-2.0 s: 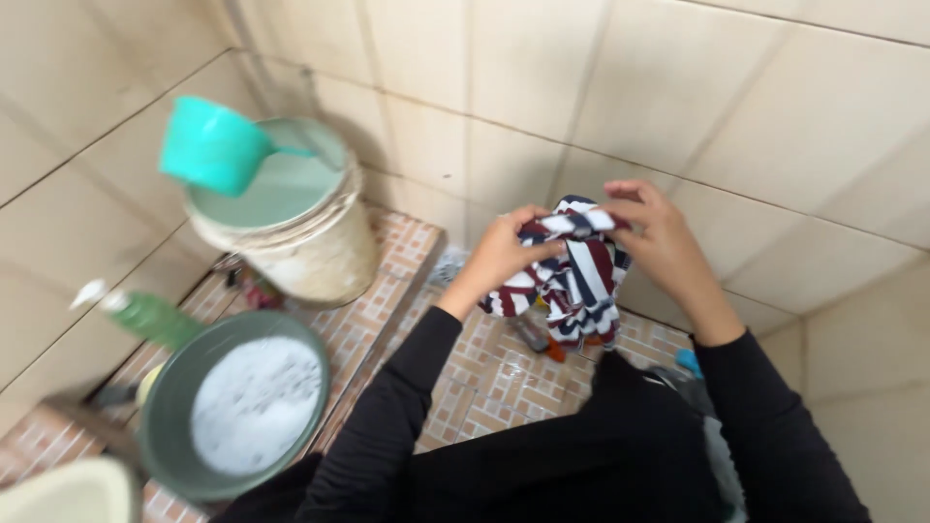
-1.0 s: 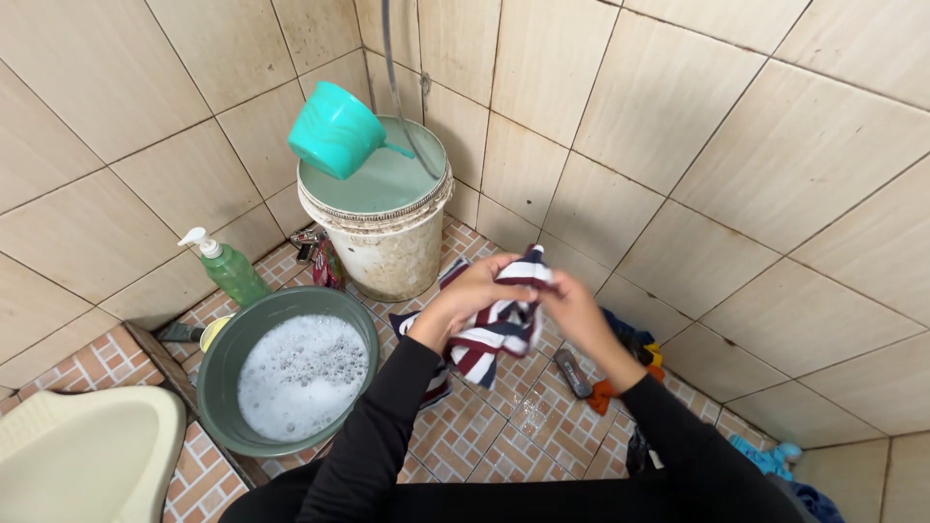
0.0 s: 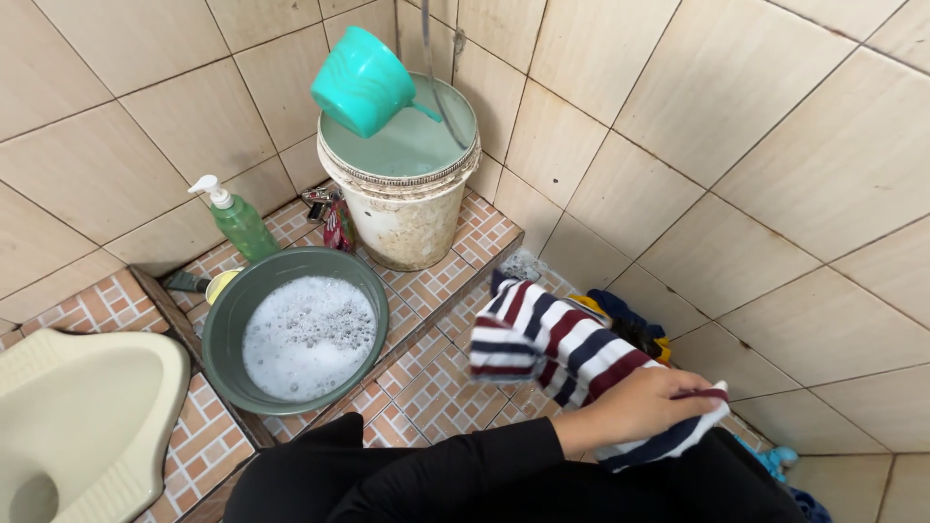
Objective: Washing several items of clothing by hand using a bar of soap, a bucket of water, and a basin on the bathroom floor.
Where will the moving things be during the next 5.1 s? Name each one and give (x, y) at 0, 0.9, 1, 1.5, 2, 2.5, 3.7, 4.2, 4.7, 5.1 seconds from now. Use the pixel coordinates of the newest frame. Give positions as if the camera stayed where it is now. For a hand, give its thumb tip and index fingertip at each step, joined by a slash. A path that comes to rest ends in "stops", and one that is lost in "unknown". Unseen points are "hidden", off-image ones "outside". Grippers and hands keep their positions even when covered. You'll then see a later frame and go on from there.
striped polo shirt with navy collar: (581, 356) (532, 295) (523, 276) (590, 265) (586, 266) (523, 318) (579, 314) (532, 323) (536, 328) (566, 288)
left hand: (712, 405)/(710, 404) (481, 243)/(482, 232) (437, 238)/(434, 238) (576, 299)/(559, 272) (575, 311)/(554, 281) (506, 233)/(530, 246) (546, 277)/(535, 273) (540, 262)/(548, 269) (543, 276)/(525, 295) (499, 244)/(511, 251)
right hand: (560, 296)/(550, 295) (580, 289)/(565, 276) (610, 273)/(591, 261) (641, 225)/(619, 208) (623, 257)/(621, 239) (569, 275)/(552, 275) (603, 289)/(584, 273) (597, 256)/(585, 255) (559, 307)/(543, 306) (675, 229)/(662, 231)

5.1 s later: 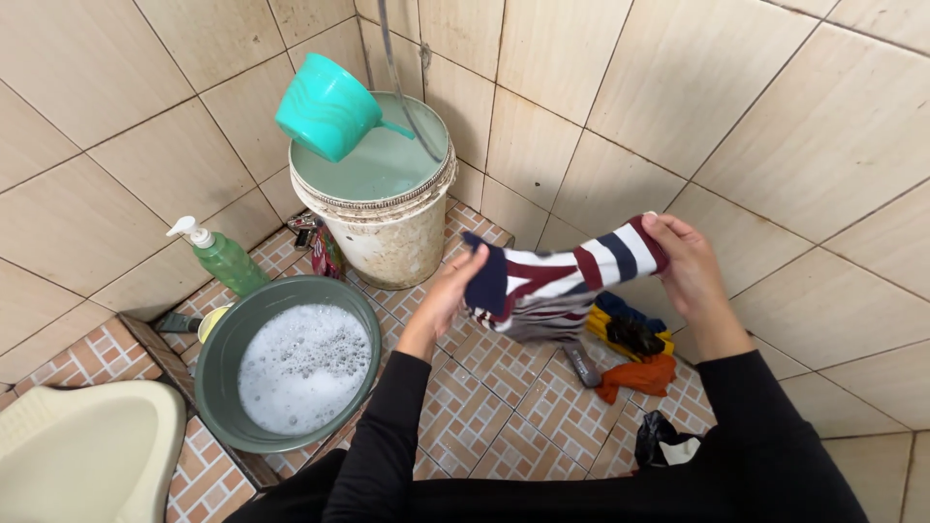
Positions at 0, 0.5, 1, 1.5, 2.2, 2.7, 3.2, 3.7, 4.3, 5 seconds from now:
striped polo shirt with navy collar: (552, 288) (513, 307) (563, 337) (537, 331) (571, 305) (571, 296) (623, 292) (629, 309) (465, 261) (294, 362)
left hand: (480, 250)/(494, 255) (500, 249)/(505, 242) (529, 268)/(535, 285) (540, 273)/(543, 281) (517, 268)/(518, 264) (536, 269)/(541, 251) (527, 295)/(532, 236) (547, 294)/(556, 289) (346, 221)/(345, 218) (210, 333)/(206, 333)
right hand: (655, 219)/(643, 222) (545, 294)/(538, 287) (570, 270)/(566, 277) (556, 290)/(543, 296) (614, 282)/(610, 279) (640, 251)/(640, 221) (679, 228)/(664, 222) (751, 205)/(747, 190) (583, 214)/(579, 210) (330, 289)/(332, 281)

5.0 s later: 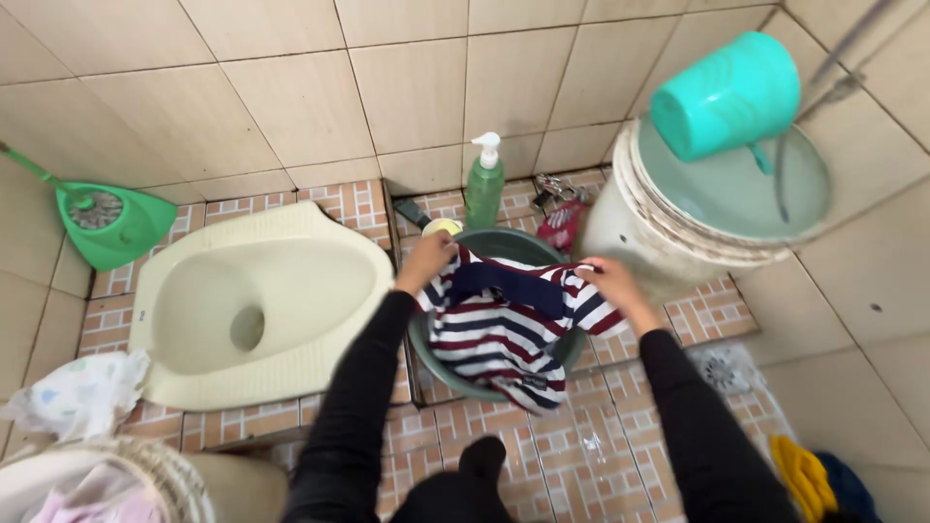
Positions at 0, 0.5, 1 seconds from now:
striped polo shirt with navy collar: (506, 317) (491, 301) (487, 302)
left hand: (456, 247)/(451, 244) (478, 335)/(475, 271) (471, 324)/(473, 283)
right hand: (578, 273)/(581, 265) (483, 319)/(505, 272) (479, 314)/(500, 274)

